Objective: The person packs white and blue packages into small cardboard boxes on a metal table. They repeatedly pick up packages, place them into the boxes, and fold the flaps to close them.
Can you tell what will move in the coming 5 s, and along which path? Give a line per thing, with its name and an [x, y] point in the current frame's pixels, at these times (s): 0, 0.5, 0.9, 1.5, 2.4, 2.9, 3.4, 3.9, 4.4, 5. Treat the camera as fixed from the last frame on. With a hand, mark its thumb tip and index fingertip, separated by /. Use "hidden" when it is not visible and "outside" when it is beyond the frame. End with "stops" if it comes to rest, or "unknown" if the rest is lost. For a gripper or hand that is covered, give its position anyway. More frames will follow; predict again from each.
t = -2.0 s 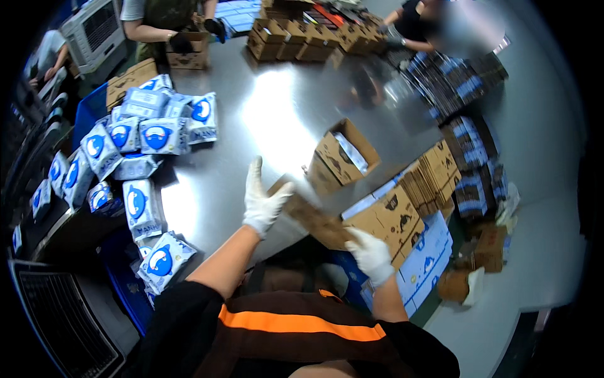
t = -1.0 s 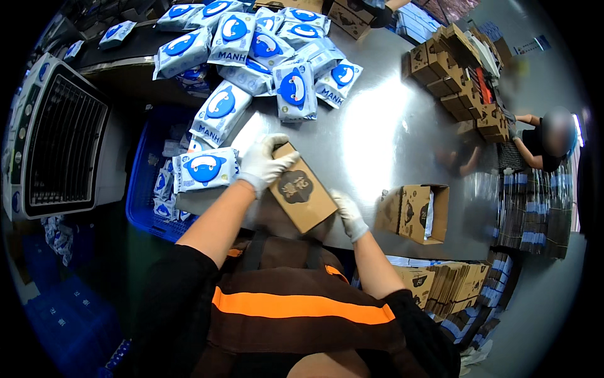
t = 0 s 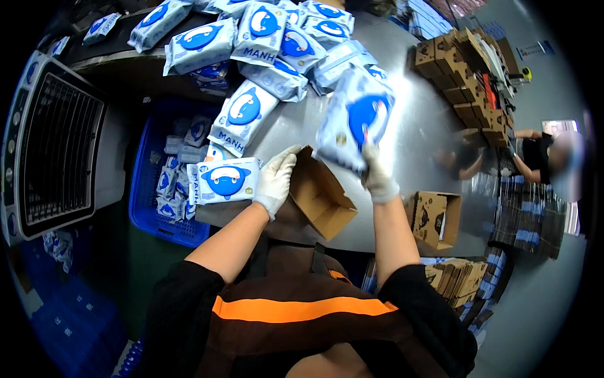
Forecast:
small brown printed cardboard box: [321, 194] [372, 216] [431, 226] stops
small brown printed cardboard box: hidden hidden [425, 292] [438, 299] [378, 224] [351, 217] [319, 206] [299, 215] [311, 225] [345, 210]
white and blue wipes package: [355, 119] [358, 216] [423, 223] stops
white and blue wipes package: [243, 115] [243, 115] [243, 115] [243, 115] [243, 115] [243, 115] [243, 115] [243, 115] [310, 149] [337, 204]
left hand: [296, 157]/[300, 149] [347, 171]/[339, 161] [418, 215]/[393, 194] [411, 293]/[417, 265] [346, 208]/[345, 206] [355, 226]/[343, 217] [294, 179]/[285, 156] [295, 181]/[300, 171] [299, 176]/[305, 167] [341, 213]/[316, 179]
right hand: [358, 144]/[354, 129] [350, 250]/[361, 239] [402, 254]/[412, 246] [416, 323]/[422, 321] [409, 220]/[418, 210] [358, 229]/[376, 210] [343, 205]/[338, 202] [271, 128]/[248, 105] [316, 176]/[299, 114] [349, 226]/[351, 207]

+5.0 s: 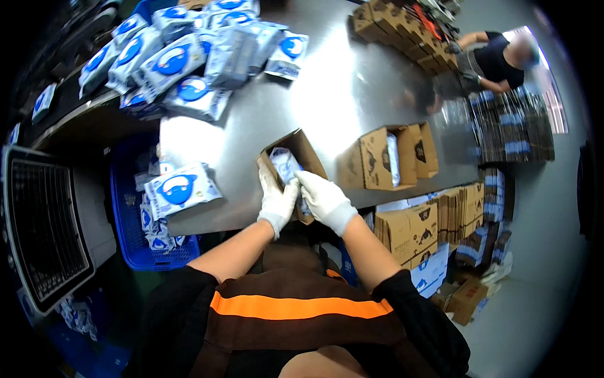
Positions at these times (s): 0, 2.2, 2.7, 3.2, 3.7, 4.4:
small brown printed cardboard box: [293, 173] [393, 155] stops
small brown printed cardboard box: hidden [289, 187] [276, 170] [286, 158] [295, 178] [380, 153]
white and blue wipes package: [288, 172] hidden hidden hidden hidden [409, 153]
white and blue wipes package: [181, 190] [181, 190] [181, 190] [164, 186] [304, 181] [380, 155]
left hand: [297, 179]/[260, 158] [282, 151]/[261, 140] [266, 150]/[256, 135] [277, 154]/[281, 138] [275, 144]/[273, 131] [391, 158]/[355, 144]
right hand: [307, 188]/[302, 170] [341, 172]/[329, 172] [272, 209]/[277, 199] [177, 198]/[159, 162] [300, 183]/[297, 156] [415, 260]/[420, 255]

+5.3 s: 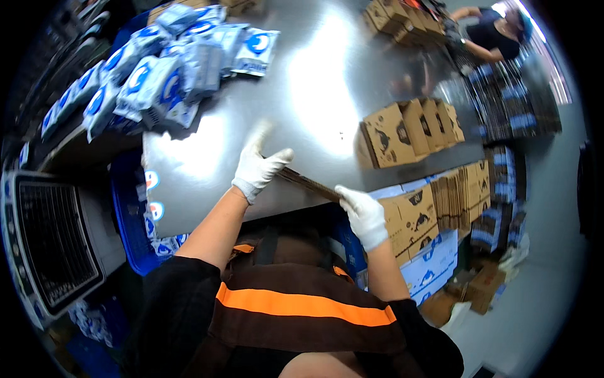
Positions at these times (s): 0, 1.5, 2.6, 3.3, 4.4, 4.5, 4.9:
small brown printed cardboard box: [310, 184] [246, 185] [159, 213] [181, 212] [275, 162] [305, 151] [376, 133]
white and blue wipes package: hidden [174, 83] [173, 90] [187, 174] [270, 153] [302, 150] [388, 136]
left hand: [286, 145]/[267, 130] [212, 167]/[221, 165] [134, 218]/[133, 197] [149, 189]/[153, 185] [278, 163]/[255, 163] [307, 158]/[287, 154] [398, 148]/[361, 144]
right hand: [343, 203]/[340, 188] [253, 188]/[275, 155] [177, 99]/[170, 70] [191, 201]/[195, 167] [275, 185]/[285, 167] [310, 193]/[315, 176] [403, 264]/[412, 269]

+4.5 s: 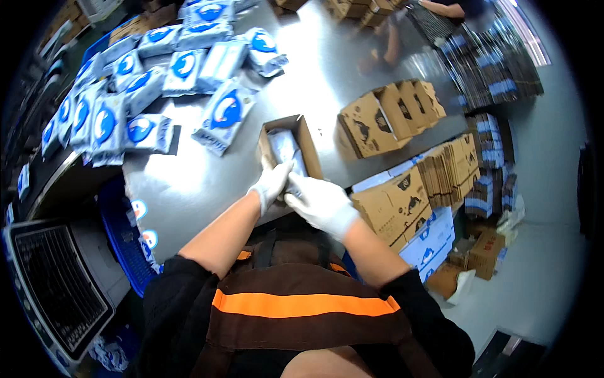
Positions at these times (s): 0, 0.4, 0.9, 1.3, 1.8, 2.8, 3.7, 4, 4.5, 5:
small brown printed cardboard box: [290, 154] [359, 124] [368, 125] [368, 125] [368, 125] [368, 125] [368, 125] [368, 125] hidden hidden
small brown printed cardboard box: [392, 205] [392, 205] [377, 186] [283, 177] [266, 191] [211, 202] [273, 183] [329, 159] [380, 123] [380, 123]
small brown printed cardboard box: hidden hidden hidden hidden hidden hidden [399, 208] [399, 208] [395, 212] [364, 199]
white and blue wipes package: [286, 154] [372, 126] [386, 116] hidden hidden hidden hidden hidden hidden hidden
white and blue wipes package: [225, 115] [225, 115] [225, 115] [225, 115] [225, 115] [225, 115] [265, 189] [329, 160] [388, 126] [388, 126]
left hand: [292, 161]/[271, 158] [383, 138]/[345, 138] [359, 177]/[328, 146] [250, 171]/[241, 174] [262, 198]/[249, 195] [180, 185]/[185, 181] [231, 156]/[239, 152] [299, 138]/[288, 132] [382, 211]/[375, 190] [362, 175]/[332, 134]
right hand: [301, 198]/[302, 179] [402, 251]/[411, 254] [393, 244]/[404, 229] [328, 152]/[331, 144] [289, 196]/[292, 169] [209, 232]/[213, 213] [275, 192]/[276, 173] [332, 189]/[336, 178] [420, 201]/[436, 197] [386, 240]/[393, 227]

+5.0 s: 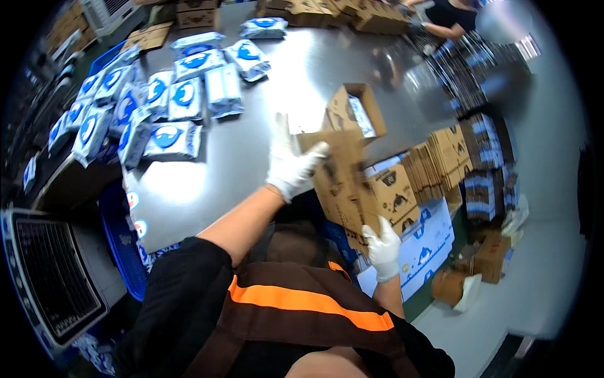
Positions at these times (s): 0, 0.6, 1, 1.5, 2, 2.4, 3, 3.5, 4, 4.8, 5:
small brown printed cardboard box: [340, 184] [232, 175] [239, 203] [192, 187] [164, 197] [177, 195] [224, 179] [292, 150] [334, 124] stops
small brown printed cardboard box: hidden hidden hidden hidden hidden hidden hidden [372, 189] [385, 204] [250, 132] [190, 168]
white and blue wipes package: [173, 140] [173, 140] [173, 140] [173, 140] [173, 140] [181, 154] [207, 185] [283, 152] [337, 121] stops
left hand: [330, 154]/[301, 121] [193, 169]/[194, 171] [220, 192]/[197, 178] [152, 200]/[160, 192] [130, 190]/[133, 182] [138, 187]/[140, 177] [185, 161]/[188, 152] [259, 122]/[255, 117] [368, 211]/[362, 190] [193, 169]/[180, 162] [173, 153]/[159, 144]
right hand: [367, 225]/[374, 211] [253, 164]/[275, 128] [266, 214]/[250, 203] [194, 195]/[200, 185] [172, 243]/[174, 231] [192, 169]/[185, 131] [208, 185]/[208, 171] [292, 182]/[294, 168] [389, 236]/[394, 235] [304, 137]/[303, 125] [260, 160]/[247, 155]

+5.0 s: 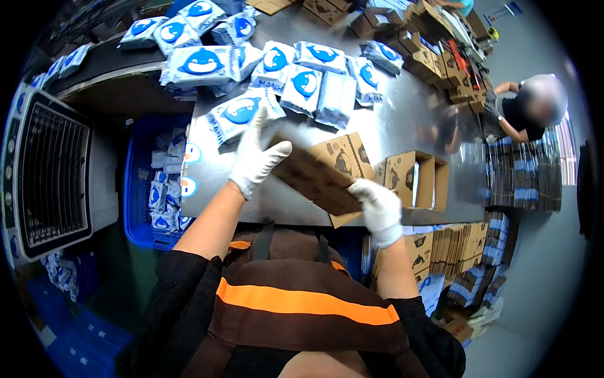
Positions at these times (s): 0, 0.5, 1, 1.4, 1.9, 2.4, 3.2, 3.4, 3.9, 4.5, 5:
small brown printed cardboard box: [316, 178] [300, 190] [288, 167] [240, 178] [214, 190] [228, 185] [249, 166] [257, 157] [388, 167] [393, 172] [393, 172]
flat brown printed cardboard box: [343, 163] [343, 163] [343, 163] [343, 163] [343, 163] [343, 163] [327, 189] [319, 201] [410, 256] [323, 184] [322, 174]
white and blue wipes package: [243, 115] [243, 115] [243, 115] [243, 115] [243, 115] [238, 140] [247, 170] [257, 161] [389, 170] [399, 173] [399, 173]
left hand: [285, 142]/[264, 119] [263, 174]/[258, 178] [288, 146]/[261, 124] [198, 171]/[214, 166] [188, 164]/[191, 158] [204, 153]/[205, 146] [237, 171]/[219, 158] [253, 154]/[239, 145] [390, 168]/[370, 146] [289, 182]/[292, 177] [288, 166]/[284, 159]
right hand: [360, 193]/[355, 185] [344, 179]/[366, 161] [307, 184]/[303, 176] [251, 194]/[261, 183] [218, 161]/[205, 132] [246, 168]/[237, 119] [335, 175]/[355, 157] [338, 199]/[346, 192] [436, 275]/[439, 263] [367, 170]/[366, 162] [351, 166]/[356, 166]

